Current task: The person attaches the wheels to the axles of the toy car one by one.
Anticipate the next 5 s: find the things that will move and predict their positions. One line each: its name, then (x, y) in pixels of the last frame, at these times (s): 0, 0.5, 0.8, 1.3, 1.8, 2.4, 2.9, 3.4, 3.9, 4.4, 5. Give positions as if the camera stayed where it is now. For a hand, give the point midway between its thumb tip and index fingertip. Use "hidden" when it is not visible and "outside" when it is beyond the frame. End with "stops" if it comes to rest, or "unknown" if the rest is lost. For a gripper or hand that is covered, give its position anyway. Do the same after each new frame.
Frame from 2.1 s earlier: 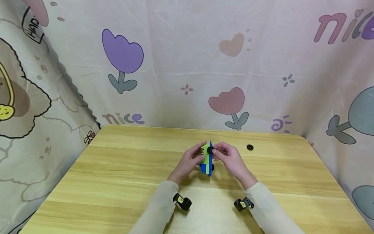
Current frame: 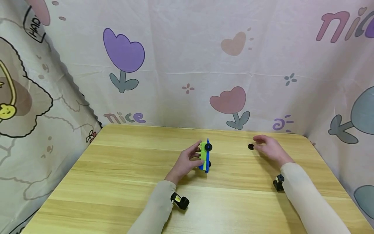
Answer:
black toy wheel: (251, 146) (251, 146) (251, 147) (250, 148) (245, 149) (241, 153) (235, 157) (230, 160) (224, 163) (219, 163) (215, 165)
right hand: (252, 143) (249, 147) (249, 148) (248, 149) (243, 150) (238, 155) (232, 159) (226, 163) (220, 165) (214, 166) (210, 168)

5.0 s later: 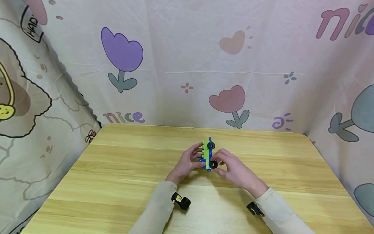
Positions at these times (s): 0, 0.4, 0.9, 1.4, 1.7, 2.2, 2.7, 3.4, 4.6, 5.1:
black toy wheel: (211, 146) (212, 146) (212, 146) (212, 145) (212, 145) (211, 145) (212, 145) (212, 145) (217, 149) (220, 155)
left hand: (201, 154) (202, 153) (203, 153) (204, 154) (204, 154) (204, 154) (204, 154) (205, 155) (205, 155) (207, 158)
right hand: (209, 167) (208, 167) (208, 167) (207, 166) (209, 164) (209, 163) (209, 162) (210, 163) (214, 160) (224, 146)

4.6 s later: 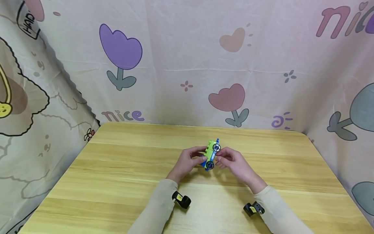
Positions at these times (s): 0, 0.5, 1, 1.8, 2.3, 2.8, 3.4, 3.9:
blue and green toy car: (211, 155) (212, 158) (212, 163) (210, 160) (210, 153) (208, 150) (207, 142) (205, 142)
black toy wheel: (209, 165) (209, 170) (208, 173) (202, 167) (200, 159) (200, 156) (199, 147) (198, 147)
black toy wheel: (217, 148) (220, 154) (221, 159) (220, 164) (219, 160) (217, 157) (215, 149) (213, 148)
left hand: (204, 153) (207, 156) (208, 160) (201, 157) (194, 151) (192, 150) (193, 142) (192, 141)
right hand: (214, 159) (223, 144) (215, 150) (219, 156) (220, 153) (218, 149) (216, 142) (214, 143)

